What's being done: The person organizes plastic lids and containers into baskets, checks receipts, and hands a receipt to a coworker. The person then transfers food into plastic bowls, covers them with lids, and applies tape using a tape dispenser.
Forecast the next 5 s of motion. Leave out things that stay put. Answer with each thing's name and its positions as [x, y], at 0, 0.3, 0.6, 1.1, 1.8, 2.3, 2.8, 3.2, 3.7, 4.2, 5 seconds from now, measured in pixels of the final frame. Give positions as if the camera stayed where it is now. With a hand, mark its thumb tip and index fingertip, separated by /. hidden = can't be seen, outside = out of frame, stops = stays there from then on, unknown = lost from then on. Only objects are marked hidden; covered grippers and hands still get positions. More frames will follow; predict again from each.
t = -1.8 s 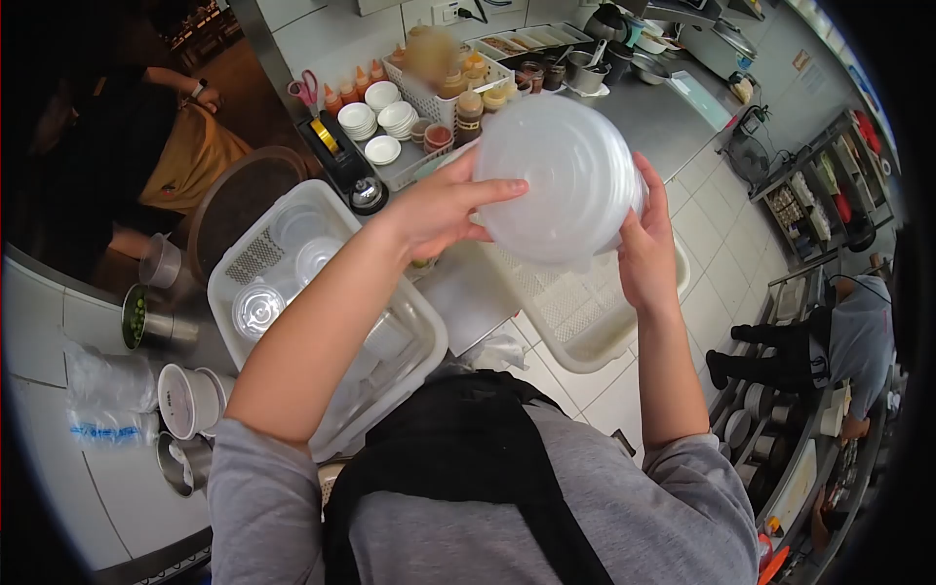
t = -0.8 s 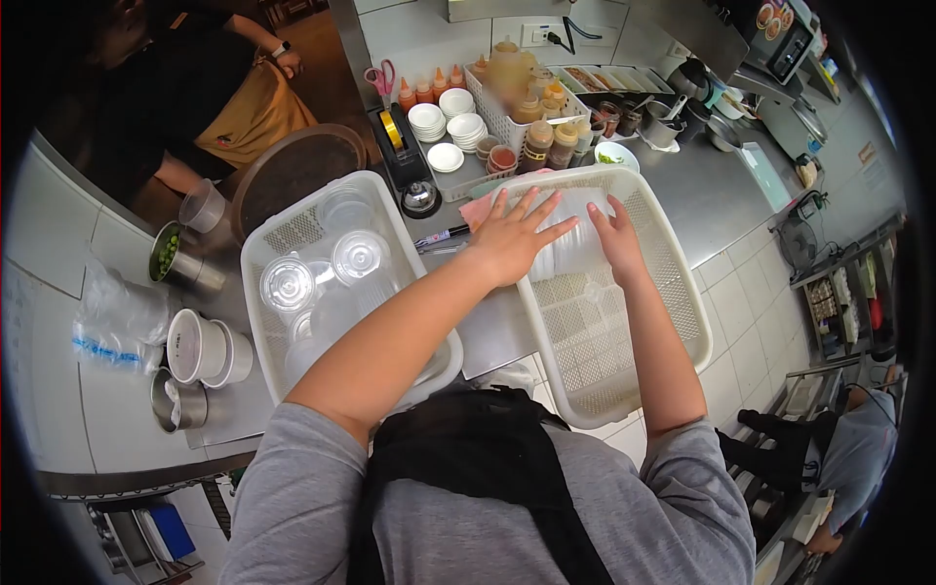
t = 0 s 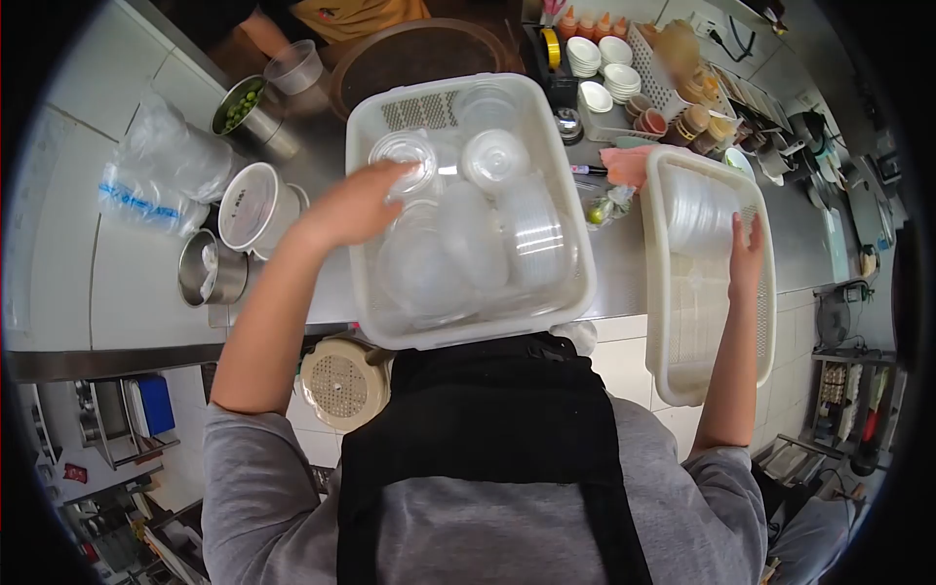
stack of translucent round plastic containers: [537, 237] [537, 237] [537, 237] [537, 237] [537, 237] [537, 237] [537, 237] [537, 237] [512, 233] [515, 257] [535, 231]
large clear plastic lid: [424, 263] [427, 271] [406, 257] [695, 185] [728, 221] [730, 215] hidden hidden hidden hidden hidden
left hand: [395, 207]/[421, 162] [422, 264]/[423, 232] [384, 265]/[382, 253] [420, 275]/[407, 217] [437, 293]/[438, 256] [405, 262]/[405, 225] [395, 189]/[392, 151] [413, 193]/[421, 145] [464, 247]/[500, 200] [475, 283]/[519, 237] [464, 230]/[456, 136]
right hand: [733, 215]/[751, 213] [504, 281]/[497, 228] [485, 265]/[486, 238] [737, 237]/[727, 229] [741, 225]/[736, 220] [744, 218]/[741, 217] [812, 240]/[826, 246] [651, 243]/[675, 203] [522, 288]/[546, 223] [538, 259]/[544, 217] [542, 270]/[600, 228]

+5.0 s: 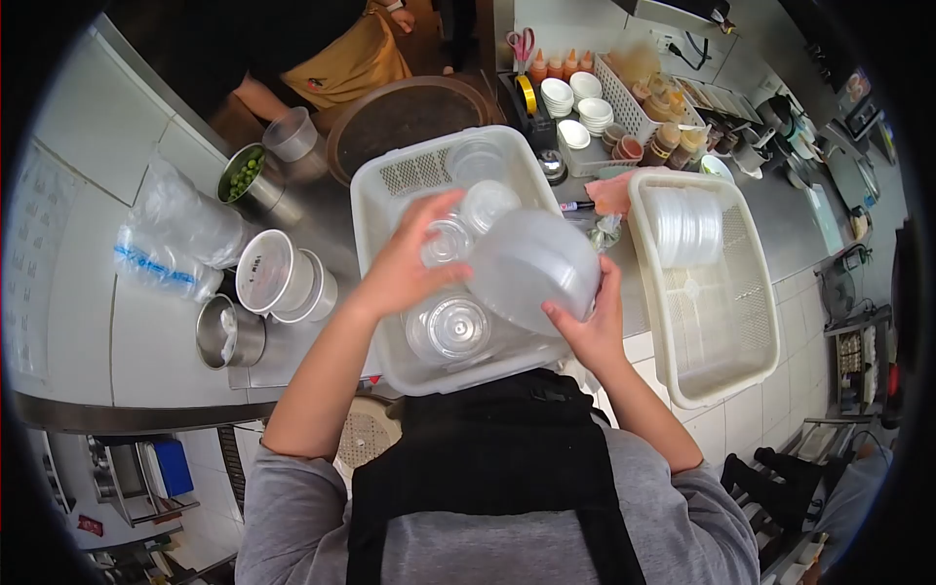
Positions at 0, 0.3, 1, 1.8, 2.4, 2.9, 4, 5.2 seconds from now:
stack of translucent round plastic containers: [535, 271] [512, 274] [489, 248] [629, 309] [614, 328] [613, 297] [622, 321] [674, 297]
left hand: [474, 277]/[456, 194] [457, 250]/[458, 235] [384, 250]/[405, 242] [432, 219]/[410, 189] [423, 263]/[434, 250] [443, 267]/[447, 260] [521, 237]/[527, 216] [585, 372]/[614, 313]
right hand: [546, 304]/[592, 258] [574, 271]/[566, 248] [511, 333]/[498, 305] [639, 305]/[585, 295] [667, 319]/[617, 303] [665, 305]/[627, 288] [668, 328]/[648, 313] [709, 325]/[703, 292]

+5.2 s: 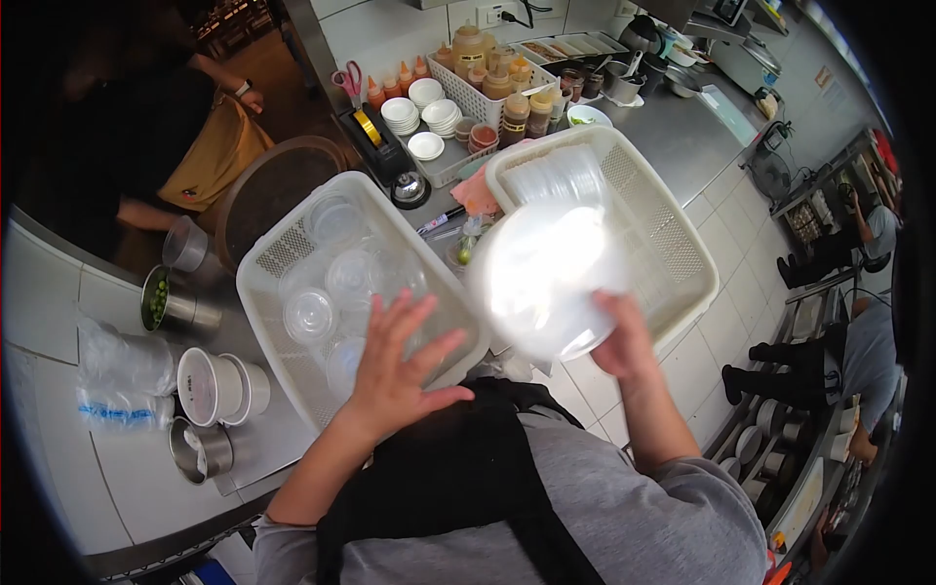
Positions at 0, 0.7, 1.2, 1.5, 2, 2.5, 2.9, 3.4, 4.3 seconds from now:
stack of translucent round plastic containers: [548, 281] [604, 155] [601, 167] [610, 162] [641, 274] stops
large clear plastic lid: hidden hidden hidden [400, 353] [400, 353] [416, 342] [426, 323] [469, 303] [495, 310]
small clear plastic lid: hidden hidden hidden hidden hidden hidden [372, 319] [376, 339] [309, 337]
left hand: [471, 395]/[465, 335] [335, 359]/[305, 321] [315, 351]/[290, 319] [327, 321]/[312, 295] [363, 377]/[331, 341] [380, 355]/[374, 333] [362, 338]/[364, 324] [351, 333]/[350, 314] [281, 334]/[276, 312]
right hand: [595, 296]/[585, 260] [596, 170]/[608, 136] [596, 163]/[605, 136] [602, 156]/[610, 129] [478, 327]/[437, 315] [432, 327]/[428, 306] [451, 316]/[451, 299] [512, 307]/[508, 297] [525, 289]/[521, 263]

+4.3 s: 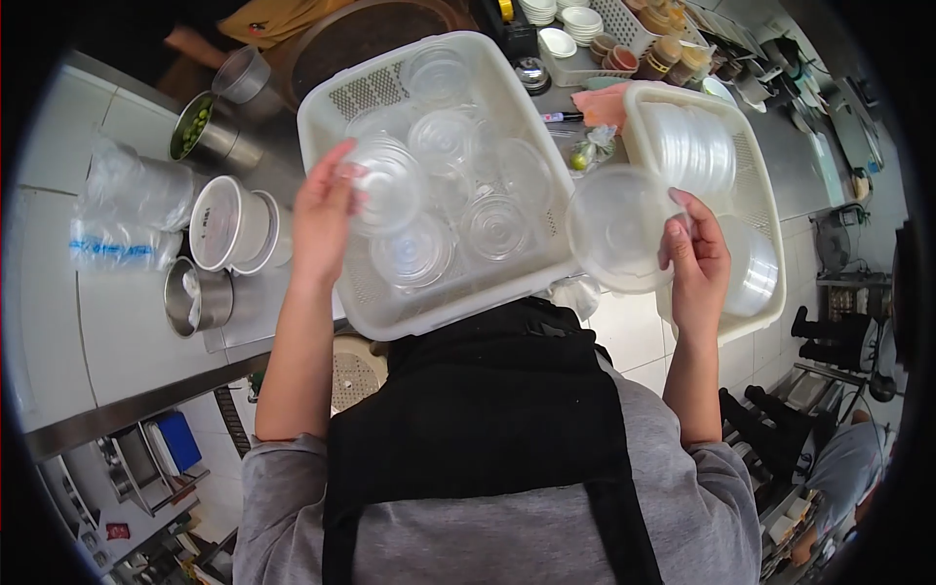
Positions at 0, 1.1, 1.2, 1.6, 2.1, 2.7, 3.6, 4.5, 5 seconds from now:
stack of large clear plastic lids: [687, 149] [687, 149] [687, 149] [687, 149] [687, 149] [687, 149] [687, 149] [687, 147] [712, 153]
large clear plastic lid: [626, 228] [531, 242] [529, 243] [527, 244] [528, 236] [453, 193] [727, 155] [721, 155] hidden
large clear plastic lid: hidden hidden hidden [382, 169] [358, 148] [446, 195] [724, 155] [719, 154] hidden
small clear ridged plastic lid: [377, 129] [387, 131] [395, 127] [393, 124] [443, 106] stops
left hand: [348, 171]/[349, 146] [391, 127]/[369, 108] [402, 141]/[367, 111] [395, 132]/[370, 103] [334, 140]/[331, 94] [438, 274]/[458, 265] [470, 243]/[492, 213] [666, 206]/[674, 176] [698, 173]/[698, 139]
right hand: [670, 221]/[672, 193] [554, 237]/[560, 211] [551, 236]/[556, 211] [549, 236]/[556, 211] [551, 227]/[555, 203] [554, 199]/[578, 149] [739, 169]/[744, 151] [729, 150]/[727, 141] [742, 143]/[730, 139]

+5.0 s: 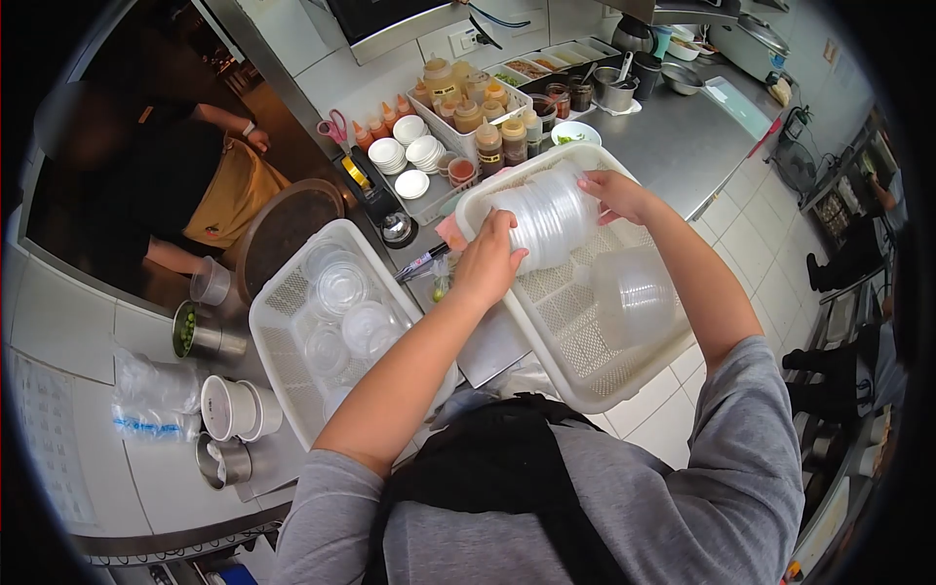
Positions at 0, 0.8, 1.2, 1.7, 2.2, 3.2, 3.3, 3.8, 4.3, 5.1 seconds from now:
stack of large clear plastic lids: [544, 219] [545, 231] [555, 235] [541, 245] [544, 239] [527, 234] stops
stack of translucent round plastic containers: [633, 295] [633, 295] [633, 295] [633, 295] [624, 282] [580, 193] [566, 226] stops
left hand: [527, 253]/[509, 226] [537, 271]/[508, 192] [533, 261]/[531, 175] [576, 249]/[534, 182] [572, 266]/[553, 205] unknown
right hand: [577, 184]/[575, 183] [580, 198]/[581, 182] [598, 216]/[593, 205] [572, 263]/[582, 225] [626, 298]/[639, 250] [525, 240]/[537, 183] [447, 284]/[441, 219] [380, 392]/[369, 360] [381, 398]/[380, 376] [382, 396]/[380, 377]

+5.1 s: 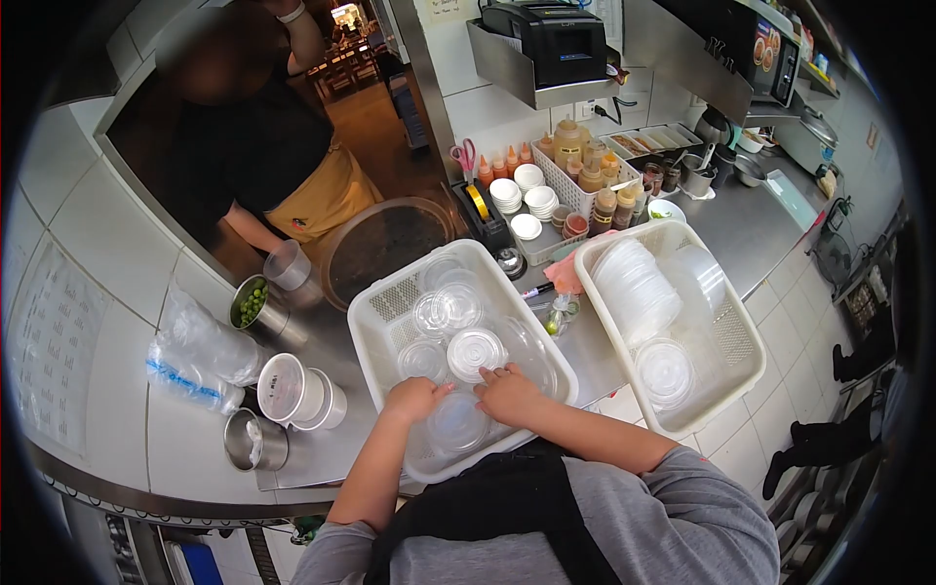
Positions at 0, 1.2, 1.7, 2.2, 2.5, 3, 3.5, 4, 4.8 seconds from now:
left hand: [453, 385]/[430, 403] [451, 392]/[446, 396] [462, 391]/[446, 392] [461, 399]/[467, 392] [457, 386]/[470, 380] [458, 392]/[464, 365] [458, 400]/[464, 378] [463, 391]/[472, 364] [460, 393]/[470, 366]
right hand: [482, 409]/[481, 391] [482, 409]/[482, 395] [482, 410]/[481, 395] [470, 416]/[474, 390] [468, 424]/[475, 392] [467, 423]/[469, 365] [464, 419]/[458, 368] [342, 412]/[338, 417] [458, 380]/[372, 258]

